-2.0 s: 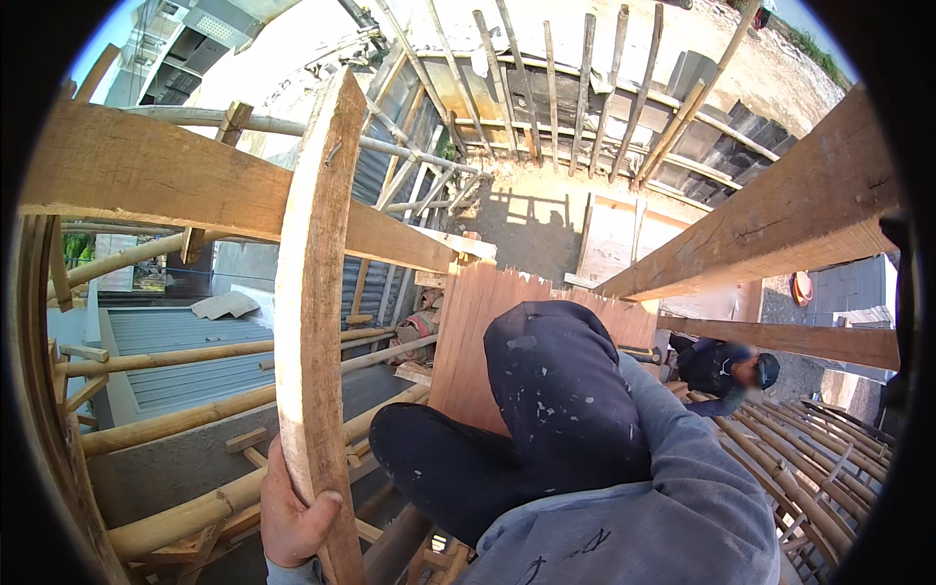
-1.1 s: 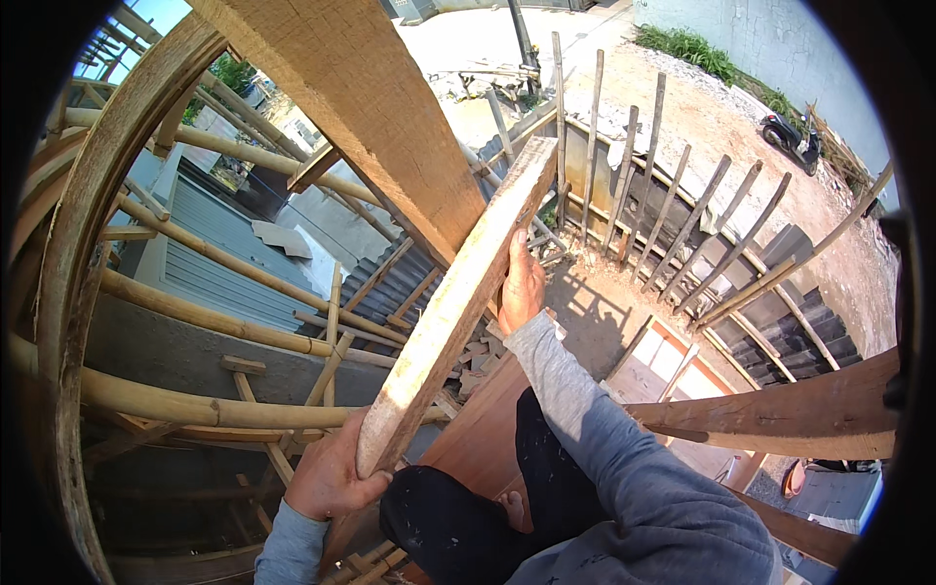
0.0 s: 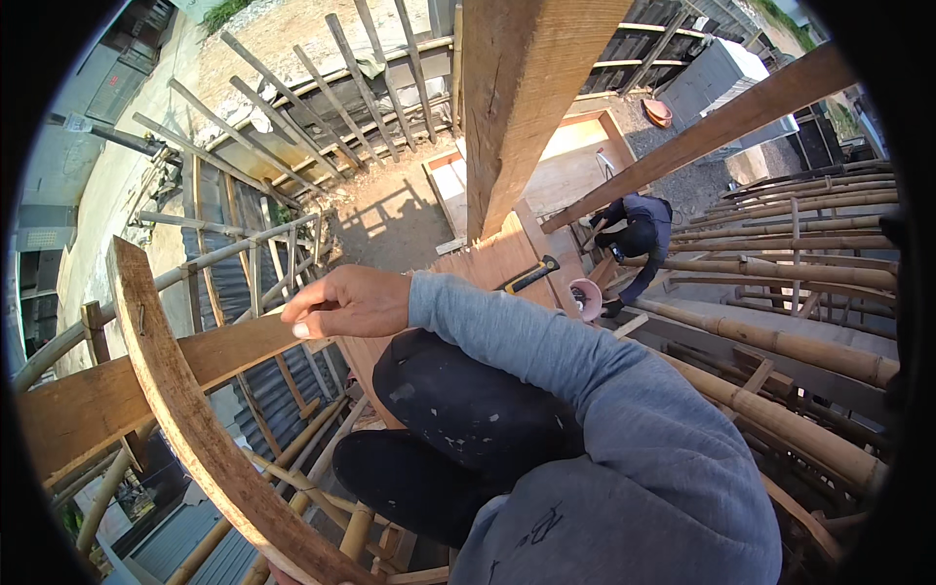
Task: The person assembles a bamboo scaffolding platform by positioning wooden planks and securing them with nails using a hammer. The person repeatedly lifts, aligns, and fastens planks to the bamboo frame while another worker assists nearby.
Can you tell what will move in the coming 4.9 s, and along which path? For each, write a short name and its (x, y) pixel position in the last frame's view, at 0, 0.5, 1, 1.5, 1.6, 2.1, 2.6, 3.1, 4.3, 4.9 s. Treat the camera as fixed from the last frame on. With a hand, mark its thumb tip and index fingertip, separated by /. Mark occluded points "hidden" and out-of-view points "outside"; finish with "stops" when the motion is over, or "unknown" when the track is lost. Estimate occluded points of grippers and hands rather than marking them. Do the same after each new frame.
long wooden plank with a nail: (197, 439) (186, 425) (211, 458) (252, 481) (247, 470) (258, 478) (267, 484) (273, 487) (273, 500) (208, 459)
left hand: (349, 582)/(278, 539) (346, 584)/(276, 540) (342, 582)/(272, 541) (353, 574)/(278, 537) (356, 571)/(278, 538) (362, 559)/(284, 527) (357, 556)/(273, 517) (347, 549)/(275, 498) (276, 575)/(265, 532) (285, 568)/(254, 512)
right hand: (310, 327)/(296, 313) (590, 356)/(597, 349) (560, 280)/(560, 271) (474, 253)/(459, 236) (474, 249)/(455, 224) (455, 231)/(444, 206) (309, 500)/(287, 476) (297, 496)/(275, 464) (305, 530)/(275, 482) (325, 499)/(303, 459)

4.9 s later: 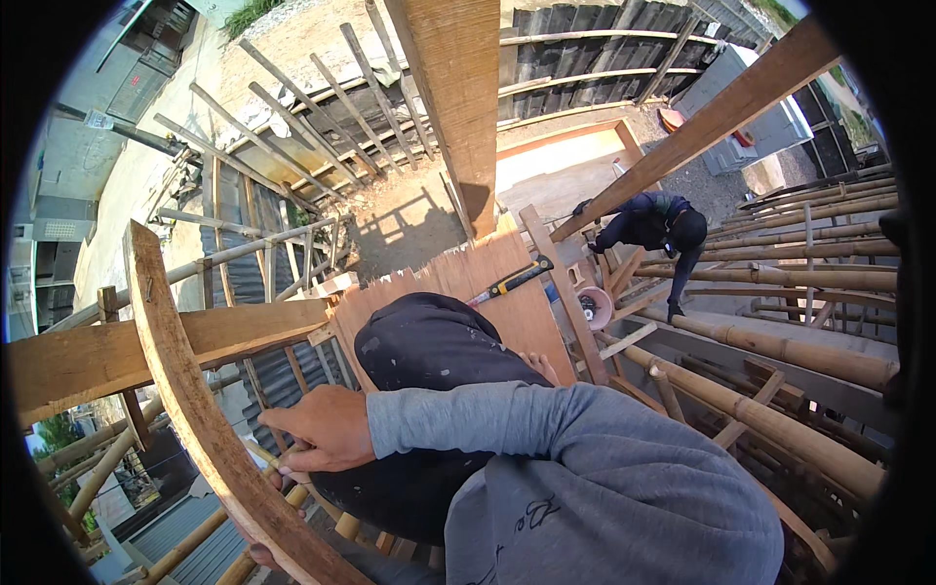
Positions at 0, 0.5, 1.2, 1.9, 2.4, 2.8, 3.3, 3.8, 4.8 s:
long wooden plank with a nail: (197, 424) (181, 406) (175, 405) (171, 404) stops
hammer with black and yellow handle: (505, 285) (505, 285) (505, 285) (505, 285) (505, 285) (505, 285) (505, 285) (497, 294) (494, 352)
left hand: (253, 532)/(237, 482) (239, 498)/(232, 483) (239, 496)/(233, 484) (233, 495)/(228, 485) (225, 501)/(219, 492) (228, 503)/(222, 491) (230, 504)/(222, 491) (235, 514)/(224, 500) (241, 510)/(226, 492)
right hand: (290, 463)/(278, 425) (615, 339)/(617, 335) (601, 364)/(602, 356) (606, 358)/(608, 342) (613, 357)/(608, 338) (589, 329)/(589, 320) (590, 346)/(592, 335) (505, 298)/(496, 286) (572, 345)/(578, 336)

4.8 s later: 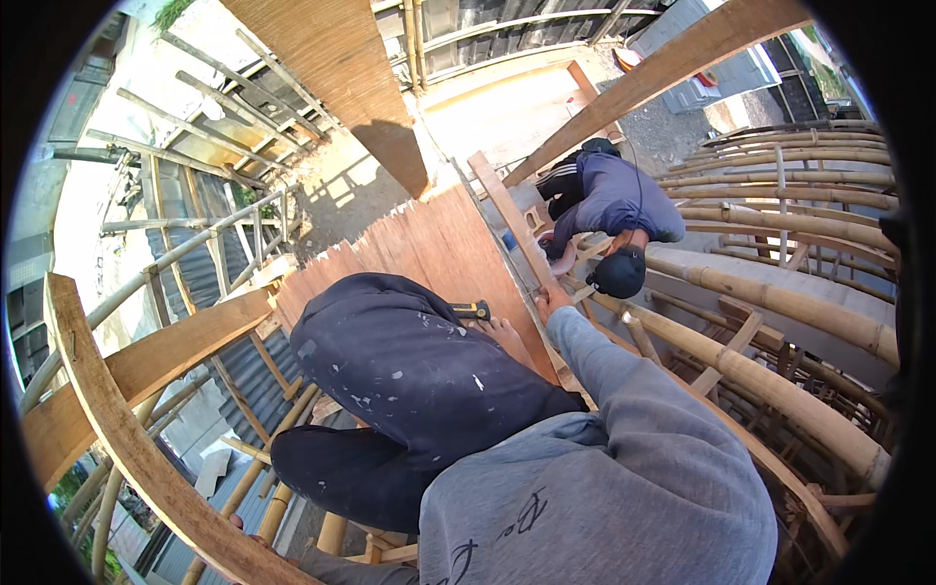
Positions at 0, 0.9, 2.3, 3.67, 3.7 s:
left hand: (225, 536)/(208, 518) (227, 537)/(205, 514) (240, 561)/(207, 518) outside/(235, 530) outside/(236, 527)
right hand: (537, 300)/(542, 290) (573, 308)/(577, 305) (550, 278)/(550, 243) (451, 253)/(452, 249) (453, 252)/(453, 247)

